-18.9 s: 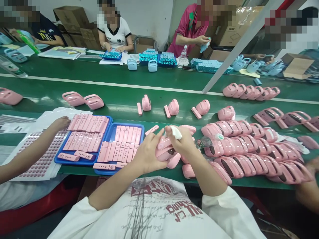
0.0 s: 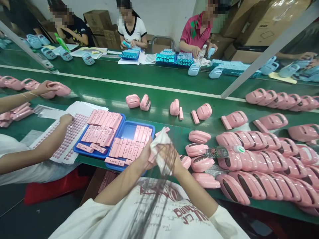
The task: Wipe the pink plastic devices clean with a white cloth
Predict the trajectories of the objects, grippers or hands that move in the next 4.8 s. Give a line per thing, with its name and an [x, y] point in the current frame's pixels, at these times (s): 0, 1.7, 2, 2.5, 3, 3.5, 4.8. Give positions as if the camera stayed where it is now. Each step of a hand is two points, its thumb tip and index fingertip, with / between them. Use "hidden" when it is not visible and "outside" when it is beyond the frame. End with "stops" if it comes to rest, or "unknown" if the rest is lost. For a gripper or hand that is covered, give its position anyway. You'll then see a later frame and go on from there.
white cloth: hidden hidden [166, 143] [162, 136] [181, 145] [192, 147] [272, 152]
pink plastic device with handle: [133, 101] [136, 108] [151, 135] [170, 152] [170, 159] [176, 154] [167, 144]
flat pink plastic stick: [153, 155] [158, 108] stops
left hand: [156, 138]/[161, 151] [129, 111]/[135, 112] [150, 130]/[157, 134] [156, 142]/[162, 135] [166, 169]/[164, 142] [173, 170]/[168, 140] [161, 161]/[164, 138]

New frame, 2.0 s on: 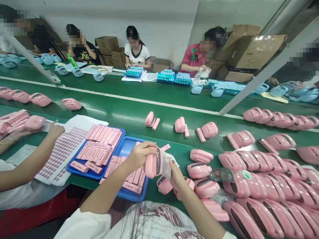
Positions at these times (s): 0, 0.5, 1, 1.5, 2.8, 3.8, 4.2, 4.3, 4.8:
white cloth: [168, 165] [163, 158] [184, 170] [196, 173] [282, 180] [283, 197] [271, 200] [271, 196] [275, 182]
pink plastic device with handle: [154, 163] [170, 179] [171, 186] [178, 181] [168, 173] [160, 167] [155, 163] [155, 161] [157, 160]
clear plastic bottle with green label: [222, 175] [222, 175] [222, 175] [222, 175] [222, 175] [315, 205] [310, 216] [312, 220] [243, 178]
left hand: [152, 151]/[158, 155] [158, 167]/[164, 159] [168, 200]/[166, 167] [176, 201]/[171, 163] [164, 192]/[166, 162] [144, 164]/[158, 163] [145, 160]/[158, 161] [144, 158]/[158, 159] [152, 164]/[154, 155]
right hand: [170, 158]/[160, 155] [183, 176]/[164, 162] [173, 207]/[175, 164] [188, 178]/[186, 159] [265, 182]/[264, 170] [307, 201]/[297, 175] [248, 176]/[252, 171] [246, 175]/[250, 168] [265, 174]/[265, 169]

